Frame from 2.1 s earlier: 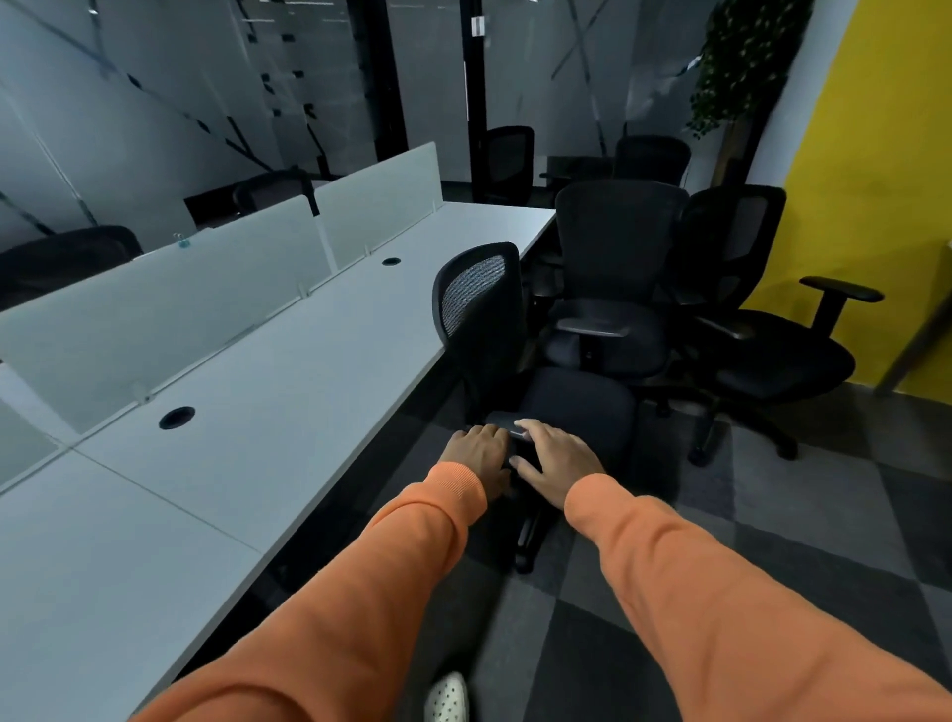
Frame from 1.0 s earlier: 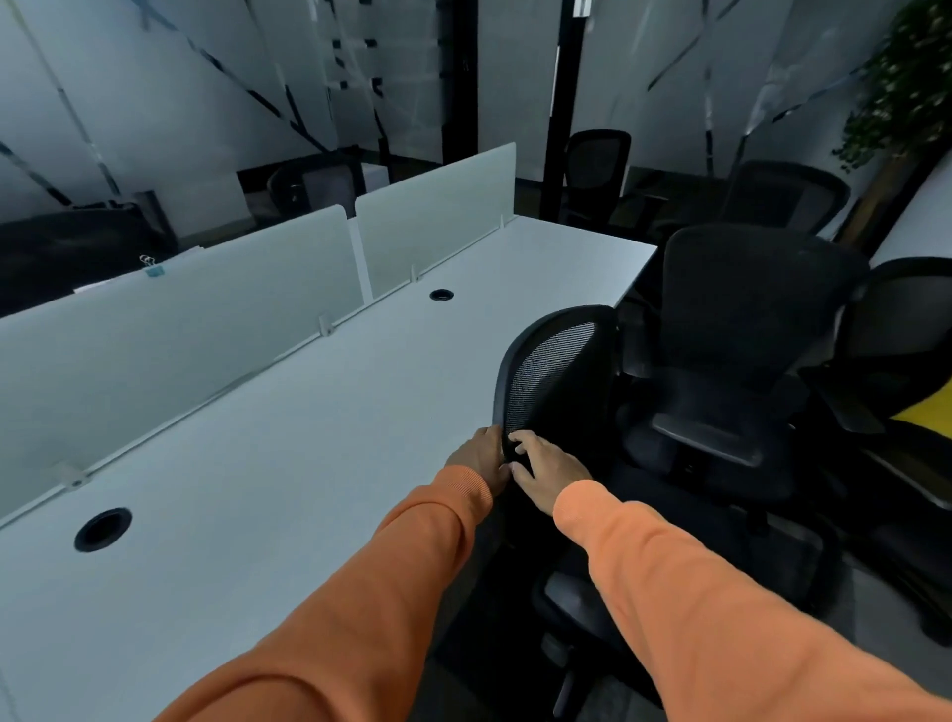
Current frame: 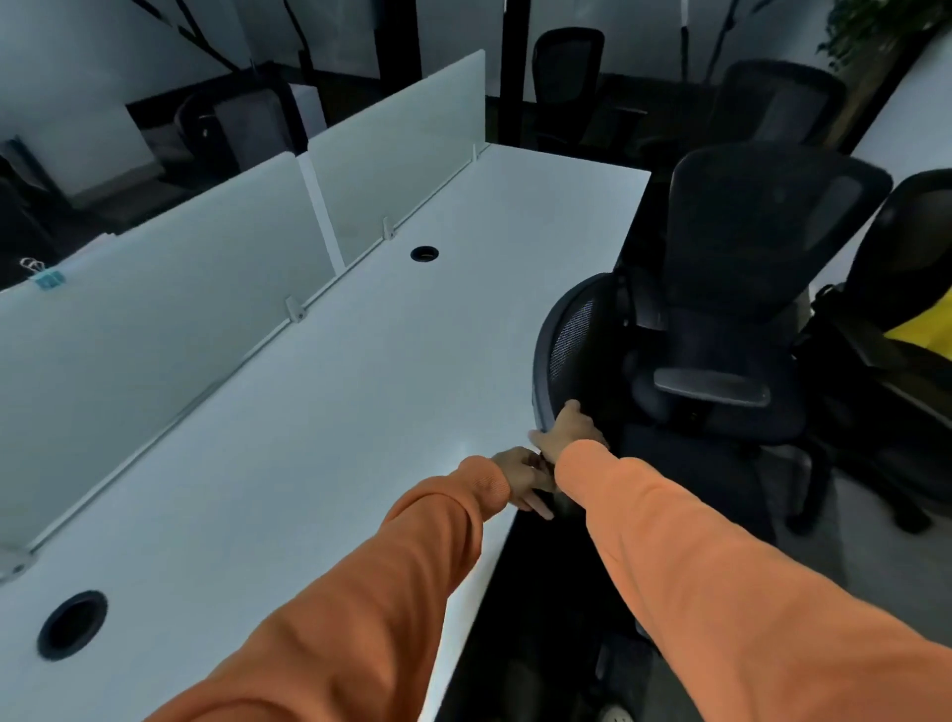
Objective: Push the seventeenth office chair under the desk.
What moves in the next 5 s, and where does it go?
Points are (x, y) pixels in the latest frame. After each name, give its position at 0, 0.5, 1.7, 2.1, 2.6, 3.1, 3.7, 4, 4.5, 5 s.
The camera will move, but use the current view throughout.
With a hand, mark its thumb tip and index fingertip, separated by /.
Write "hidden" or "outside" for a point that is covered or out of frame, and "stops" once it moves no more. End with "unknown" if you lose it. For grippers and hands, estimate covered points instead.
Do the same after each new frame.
black mesh-back office chair: (625, 447) (645, 489) outside outside outside hidden hidden hidden hidden hidden
left hand: (548, 494)/(548, 490) (535, 447)/(563, 384) outside outside outside outside unknown
right hand: (534, 438)/(565, 418) (582, 523)/(602, 473) outside outside outside unknown

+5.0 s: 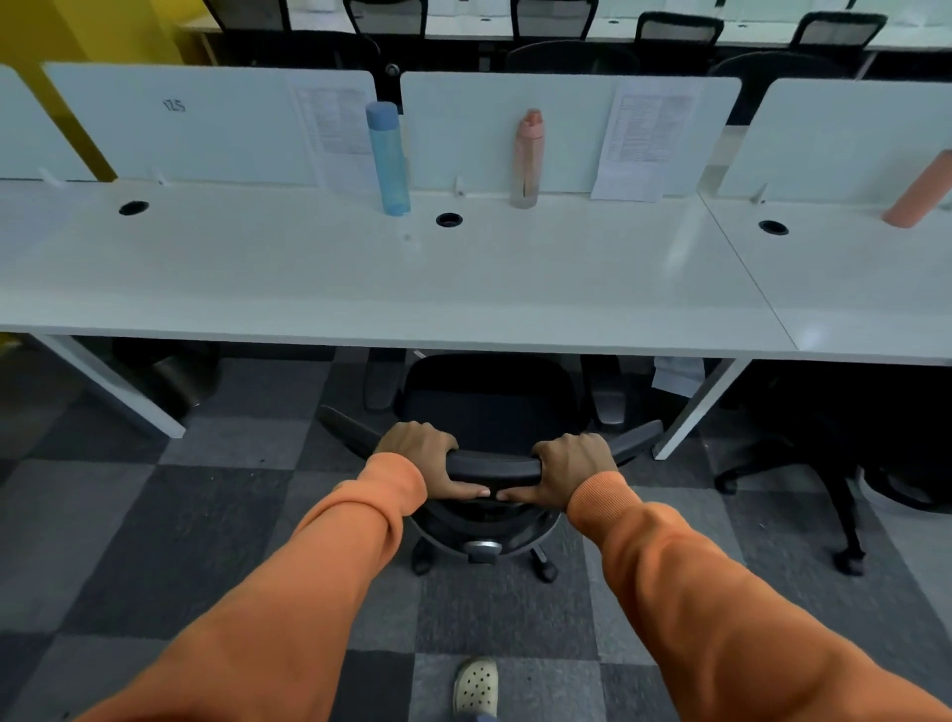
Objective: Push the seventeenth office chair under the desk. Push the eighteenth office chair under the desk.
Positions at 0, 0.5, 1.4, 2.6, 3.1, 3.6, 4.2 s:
black mesh-back office chair: (488, 454) (493, 405) (589, 378) (621, 376) hidden hidden hidden
left hand: (491, 489)/(451, 460) (505, 410)/(468, 392) (603, 378)/(549, 369) (512, 362)/(483, 342) (127, 636)/(65, 616) outside outside
right hand: (500, 494)/(548, 471) (509, 418)/(557, 402) (609, 377)/(639, 361) (524, 354)/(512, 336) (134, 606)/(109, 555) outside outside

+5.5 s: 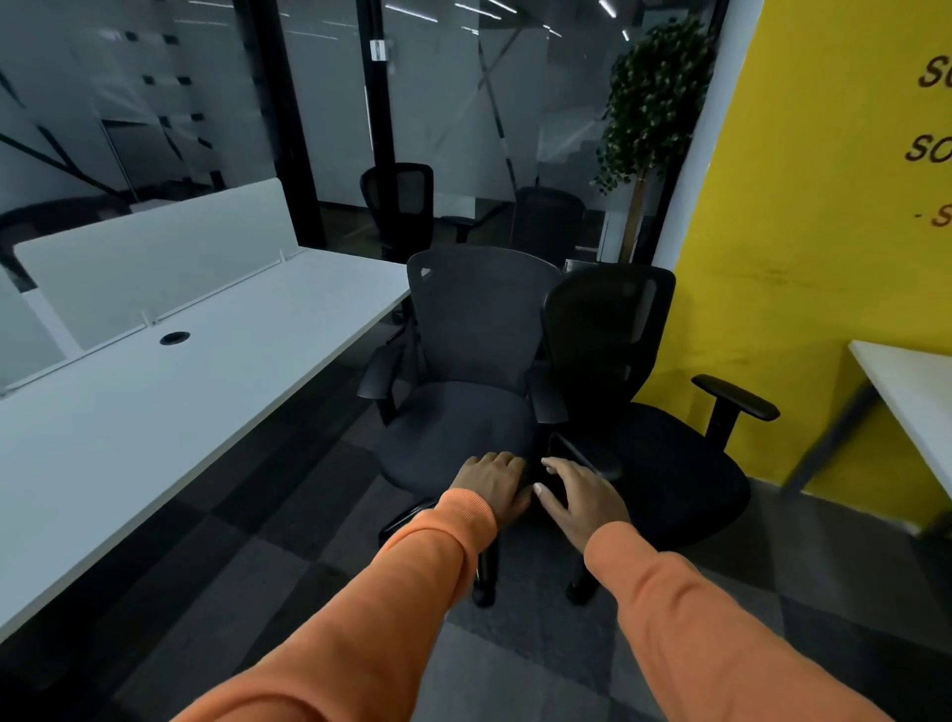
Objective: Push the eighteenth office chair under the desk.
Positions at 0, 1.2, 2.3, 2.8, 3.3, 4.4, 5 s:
black mesh-back office chair: (640, 432) (640, 432) (626, 326) (619, 335) (609, 359) (648, 407) (675, 437)
left hand: (532, 480)/(518, 459) (548, 351)/(544, 345) (551, 303)/(542, 301) (559, 325)/(554, 325) (570, 373)/(569, 370) (653, 432)/(641, 407) (663, 452)/(629, 427)
right hand: (541, 479)/(548, 453) (549, 351)/(549, 341) (559, 297)/(566, 294) (551, 308)/(570, 312) (567, 356)/(574, 354) (685, 449)/(683, 440) (697, 463)/(710, 456)

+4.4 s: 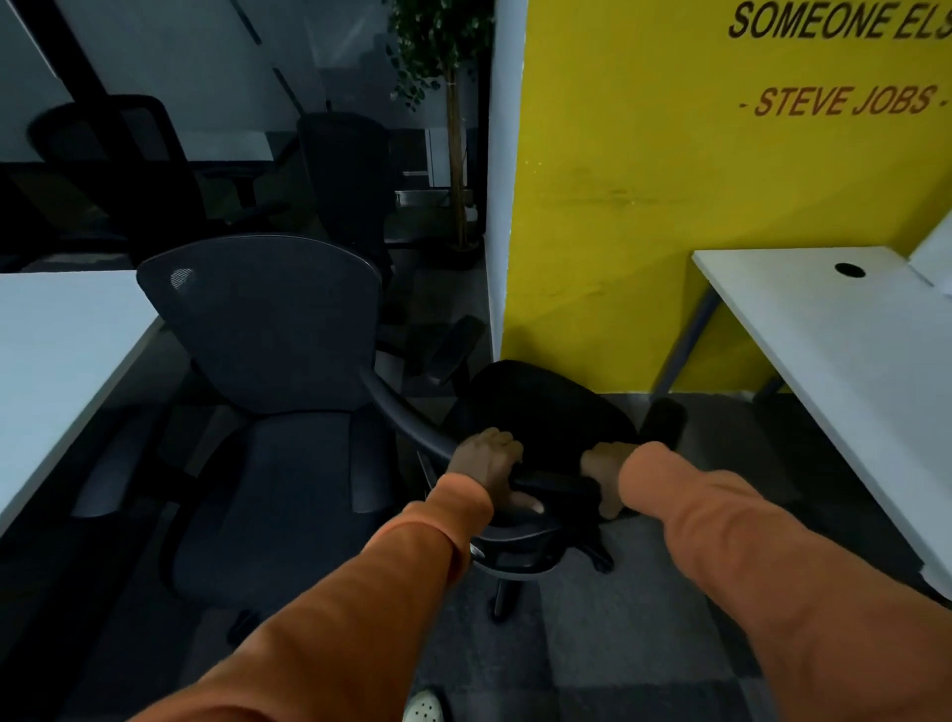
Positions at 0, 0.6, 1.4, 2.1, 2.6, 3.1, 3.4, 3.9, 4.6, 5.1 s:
black mesh-back office chair: (528, 462) (576, 505) outside outside outside hidden hidden hidden hidden hidden
left hand: (543, 506)/(519, 463) (562, 540)/(511, 499) outside outside outside unknown
right hand: (587, 516)/(580, 492) (606, 533)/(616, 511) outside outside outside unknown

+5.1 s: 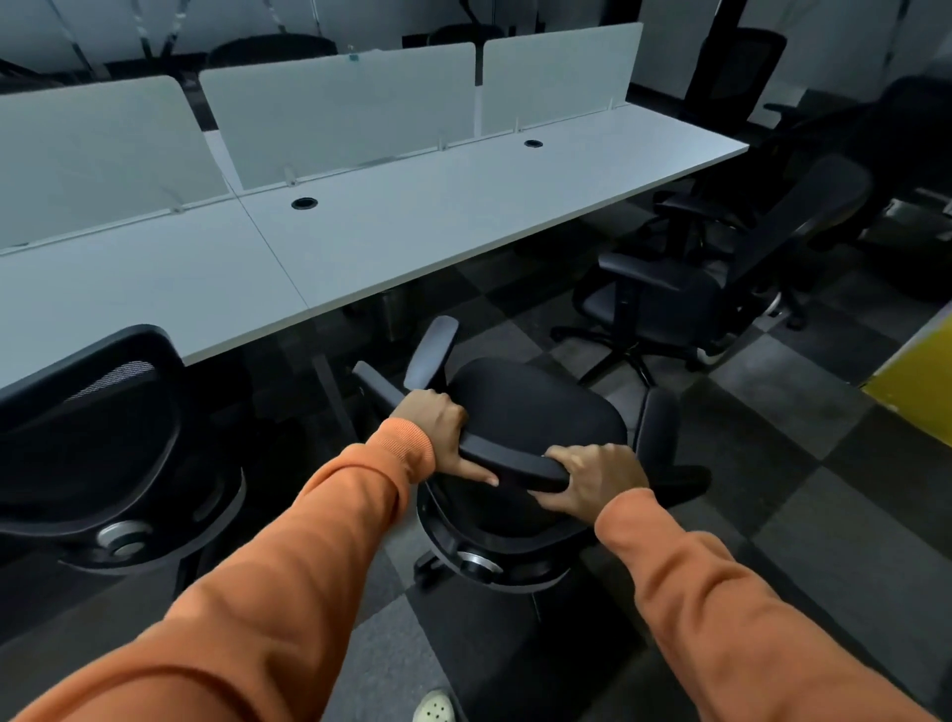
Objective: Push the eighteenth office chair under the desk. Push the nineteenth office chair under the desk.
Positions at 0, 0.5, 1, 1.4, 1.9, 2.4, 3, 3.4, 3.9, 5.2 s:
black mesh-back office chair: (513, 462) (471, 403) (458, 358) (473, 327) (471, 317) (484, 314) (500, 303) stops
dark grey high-back office chair: (699, 290) (699, 290) (699, 290) (699, 290) (699, 290) (699, 290) (699, 290) (699, 290) (699, 290) (680, 296)
left hand: (495, 482)/(439, 438) (480, 393)/(428, 371) (481, 316)/(431, 311) (511, 267)/(468, 274) (497, 263)/(468, 261) (504, 257)/(475, 258) (535, 223)/(514, 234) (649, 244)/(640, 230) (830, 257)/(819, 243) (852, 221)/(842, 214)
right hand: (529, 500)/(554, 477) (512, 400)/(522, 379) (505, 324)/(508, 303) (523, 269)/(513, 256) (524, 250)/(519, 245) (528, 244)/(521, 239) (563, 251)/(543, 221) (660, 256)/(649, 227) (835, 257)/(829, 223) (885, 214)/(858, 189)

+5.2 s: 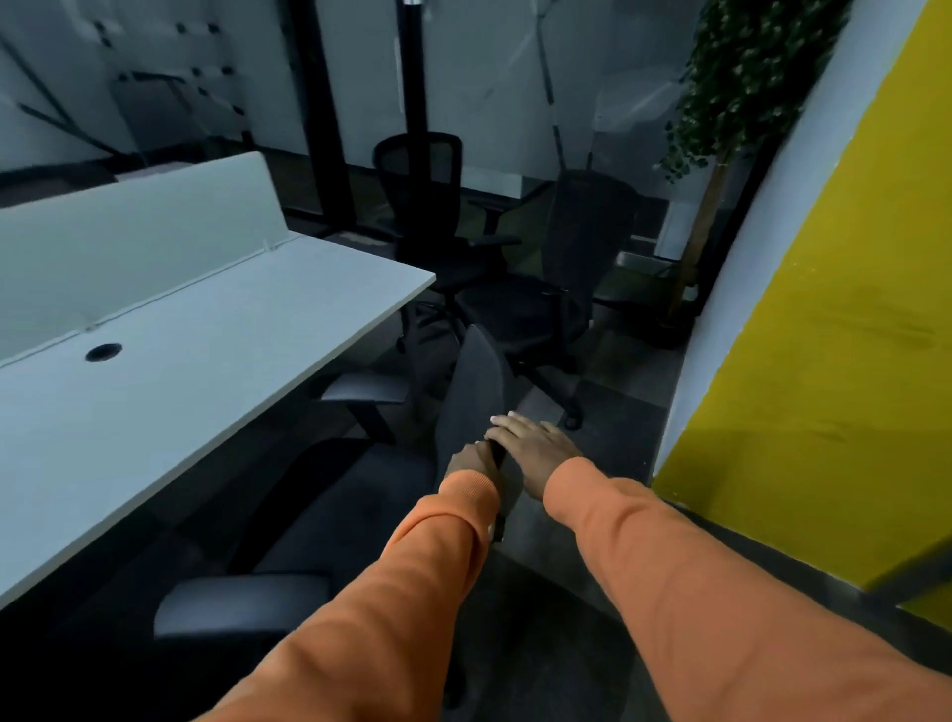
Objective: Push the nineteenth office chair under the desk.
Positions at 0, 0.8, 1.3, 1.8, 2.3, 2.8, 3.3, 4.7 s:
dark grey high-back office chair: (402, 499) (497, 589) outside outside outside hidden hidden hidden
left hand: (498, 478)/(488, 455) (558, 610)/(541, 571) outside/(624, 704) outside outside outside outside unknown
right hand: (532, 467)/(486, 428) (566, 502)/(546, 495) (677, 639)/(661, 617) outside outside outside outside unknown

